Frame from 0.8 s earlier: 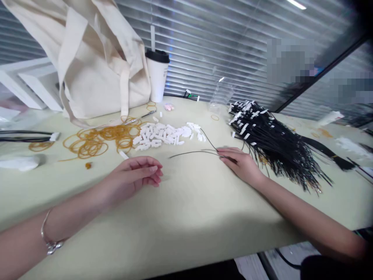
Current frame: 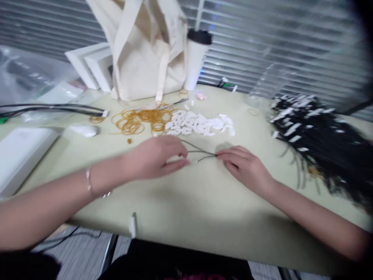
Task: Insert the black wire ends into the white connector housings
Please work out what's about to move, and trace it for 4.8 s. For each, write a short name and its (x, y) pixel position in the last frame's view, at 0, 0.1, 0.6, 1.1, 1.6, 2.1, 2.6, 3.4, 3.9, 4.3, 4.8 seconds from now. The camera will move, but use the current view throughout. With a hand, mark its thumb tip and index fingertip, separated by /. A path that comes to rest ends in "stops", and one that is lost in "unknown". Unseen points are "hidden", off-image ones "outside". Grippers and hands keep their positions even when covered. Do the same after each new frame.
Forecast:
white connector housing: hidden hidden hidden (187, 148) (189, 153) (192, 155) (192, 159) (190, 162) (197, 174) (191, 159) (193, 162)
thin black wire: (207, 157) (206, 152) (226, 158) (210, 150) (200, 152) (199, 153) (200, 156) (206, 160) (241, 194) (235, 176) (200, 157)
thin black wire: (199, 152) (192, 147) (197, 146) (197, 146) (197, 146) (197, 146) (197, 146) (197, 146) (197, 146) (219, 160) (216, 161)
thin black wire: (198, 148) (196, 143) (213, 142) stops
left hand: (190, 161)/(187, 159) (182, 135)/(177, 142) (178, 138)/(176, 143) (189, 145)/(194, 142) (191, 154)/(194, 151) (195, 156)/(198, 155) (196, 160)/(199, 161) (193, 164)/(195, 170) (196, 179)/(198, 180) (196, 160)/(196, 160) (196, 163)/(198, 165)
right hand: (229, 162)/(222, 160) (213, 163)/(204, 157) (184, 172)/(175, 171) (197, 158)/(196, 149) (204, 151)/(204, 153) (203, 154)/(204, 158) (204, 158)/(207, 165) (200, 161)/(201, 168) (171, 148)/(172, 151) (211, 156)/(214, 163) (205, 160)/(207, 167)

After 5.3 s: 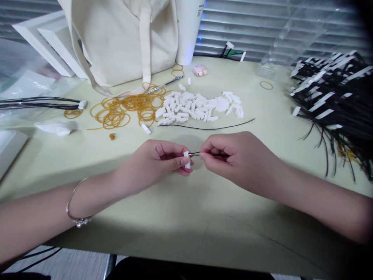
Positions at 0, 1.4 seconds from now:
white connector housing: (187, 159) (182, 153)
thin black wire: (196, 152) (245, 173)
thin black wire: (218, 156) (229, 155)
left hand: (192, 160)/(194, 163) (186, 151)/(189, 153)
right hand: (205, 156)/(209, 164) (201, 125)/(202, 128)

